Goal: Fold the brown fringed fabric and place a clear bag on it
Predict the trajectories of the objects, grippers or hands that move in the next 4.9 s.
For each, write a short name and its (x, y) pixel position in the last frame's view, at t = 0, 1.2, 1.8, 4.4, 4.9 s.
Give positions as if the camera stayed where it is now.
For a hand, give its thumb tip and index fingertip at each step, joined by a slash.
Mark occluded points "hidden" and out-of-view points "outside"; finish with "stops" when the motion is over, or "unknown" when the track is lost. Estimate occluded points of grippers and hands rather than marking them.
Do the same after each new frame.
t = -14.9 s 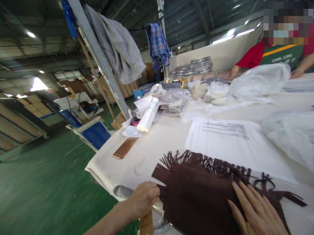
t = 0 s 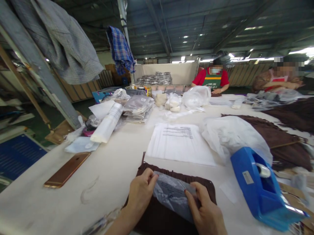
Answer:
small clear plastic bag: (174, 194) (165, 190) (169, 189) stops
plastic-wrapped wrist strap: hidden hidden outside outside (63, 230)
left hand: (154, 176)/(152, 183) (144, 180)/(148, 176) (113, 182)/(119, 181) unknown
right hand: (188, 192)/(189, 186) (167, 195)/(164, 184) (169, 203)/(164, 188) (169, 205)/(166, 187) (167, 204)/(165, 186)

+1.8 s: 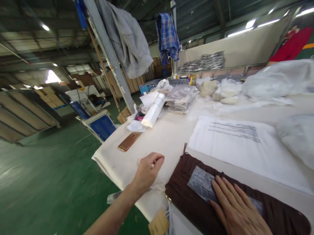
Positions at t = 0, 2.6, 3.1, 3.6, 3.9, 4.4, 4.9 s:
plastic-wrapped wrist strap: (118, 196) (118, 196) (132, 180) (215, 195) (199, 187) stops
right hand: (219, 205)/(212, 187) (219, 207)/(215, 187) (215, 205)/(214, 185) (225, 206)/(224, 183) (222, 206)/(216, 186) stops

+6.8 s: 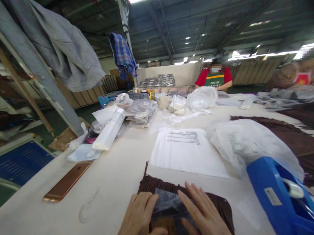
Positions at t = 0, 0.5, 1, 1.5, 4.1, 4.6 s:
left hand: (161, 225)/(158, 197) (168, 165)/(169, 158) (178, 171)/(178, 161) (177, 164)/(178, 167) unknown
right hand: (189, 212)/(180, 192) (187, 162)/(184, 162) (187, 160)/(185, 162) (188, 160)/(185, 162) unknown

